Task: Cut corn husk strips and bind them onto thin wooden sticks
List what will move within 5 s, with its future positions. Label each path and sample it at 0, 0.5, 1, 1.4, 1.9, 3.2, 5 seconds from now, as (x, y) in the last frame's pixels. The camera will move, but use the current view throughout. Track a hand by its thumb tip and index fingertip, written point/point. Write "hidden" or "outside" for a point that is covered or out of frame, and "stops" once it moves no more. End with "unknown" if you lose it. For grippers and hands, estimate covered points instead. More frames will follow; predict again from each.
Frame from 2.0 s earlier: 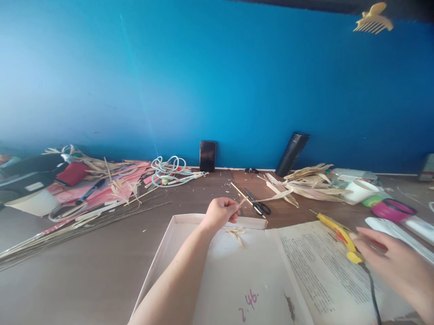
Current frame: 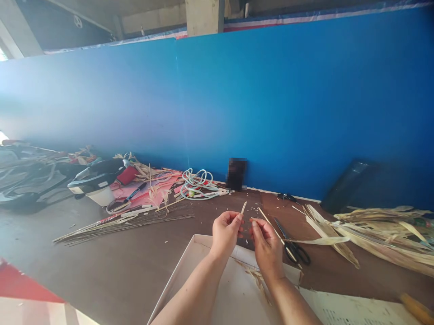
right hand: (254, 223)/(250, 221) (251, 223)/(249, 221) (249, 222)/(246, 218) (249, 222)/(247, 219) (252, 221)/(250, 221) (250, 221)/(248, 220) (220, 218)/(216, 217)

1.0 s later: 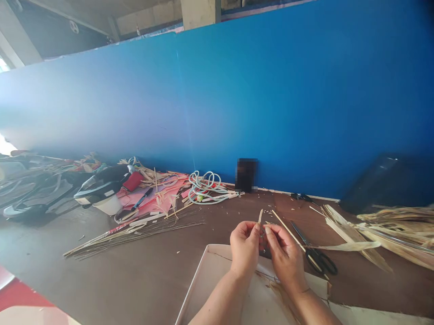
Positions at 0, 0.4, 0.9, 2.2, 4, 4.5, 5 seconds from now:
right hand: (267, 230)/(263, 225) (267, 230)/(263, 225) (270, 229)/(267, 227) (267, 227)/(265, 226) (238, 231)/(232, 228) (267, 248)/(261, 243) (279, 236)/(273, 234)

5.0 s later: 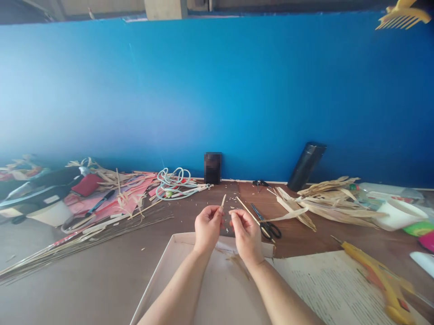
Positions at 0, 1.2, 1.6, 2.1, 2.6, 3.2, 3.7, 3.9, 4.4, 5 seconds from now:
small corn husk piece on a thin stick: (223, 202) (234, 211) (234, 213) (232, 215) (232, 215) (235, 216) (234, 210) (231, 208) (232, 209) (229, 213)
left hand: (223, 208)/(223, 210) (232, 216)/(232, 218) (230, 218)/(232, 220) (229, 219)/(233, 220) (229, 220)/(232, 220) (231, 221)/(235, 223) (231, 216)/(233, 219) (230, 213)/(231, 216) (229, 215)/(231, 217) (227, 218)/(230, 220)
right hand: (233, 214)/(230, 214) (239, 208)/(233, 207) (239, 208)/(234, 208) (237, 208)/(234, 210) (238, 207)/(234, 208) (241, 207)/(239, 213) (244, 205)/(238, 205) (237, 208)/(233, 210) (234, 210)/(232, 212) (231, 212)/(231, 214)

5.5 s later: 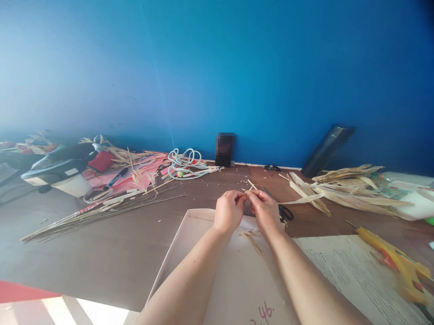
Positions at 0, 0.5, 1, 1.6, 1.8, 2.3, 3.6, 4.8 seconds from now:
small corn husk piece on a thin stick: (245, 193) (244, 194) (244, 192) (245, 194) (245, 194) (243, 198) (238, 204) (237, 203)
right hand: (248, 190)/(246, 193) (247, 191)/(246, 194) (247, 191)/(244, 192) (248, 191)/(246, 195) (248, 191)/(248, 196) (247, 193)/(246, 198) (238, 200)/(238, 206) (238, 199)/(237, 205)

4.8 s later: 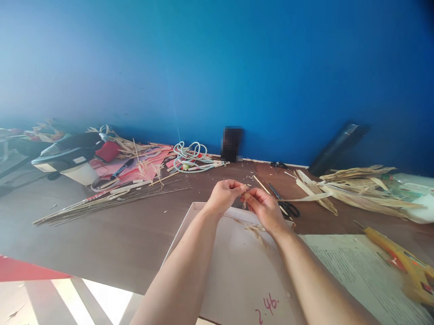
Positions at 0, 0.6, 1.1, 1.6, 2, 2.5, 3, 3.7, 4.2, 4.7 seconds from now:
right hand: (246, 193)/(244, 199) (247, 191)/(245, 196) (244, 193)/(244, 199) (245, 192)/(240, 193) (249, 190)/(240, 192) (244, 192)/(241, 190) (248, 191)/(241, 192) (247, 193)/(244, 196) (246, 195)/(246, 198) (250, 192)/(246, 188)

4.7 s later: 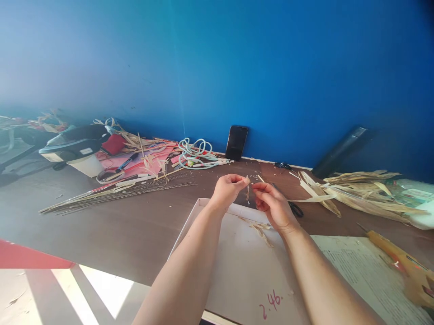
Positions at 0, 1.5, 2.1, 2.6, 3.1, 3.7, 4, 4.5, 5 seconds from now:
small corn husk piece on a thin stick: (248, 189) (251, 191) (256, 188) (257, 189) (254, 190) (254, 191) (256, 191) (260, 196) (260, 198)
left hand: (251, 179)/(247, 184) (254, 183)/(249, 187) (255, 185)/(254, 180) (259, 186)/(256, 184) (258, 184)/(254, 185) (259, 183)/(258, 188) (262, 185)/(259, 191) (266, 191)/(260, 194) (266, 193)/(258, 201)
right hand: (256, 190)/(253, 187) (256, 188)/(252, 188) (257, 188)/(254, 189) (257, 189)/(253, 189) (254, 192)/(252, 187) (262, 185)/(260, 187) (265, 184)/(258, 181) (267, 183)/(263, 190) (266, 183)/(264, 191)

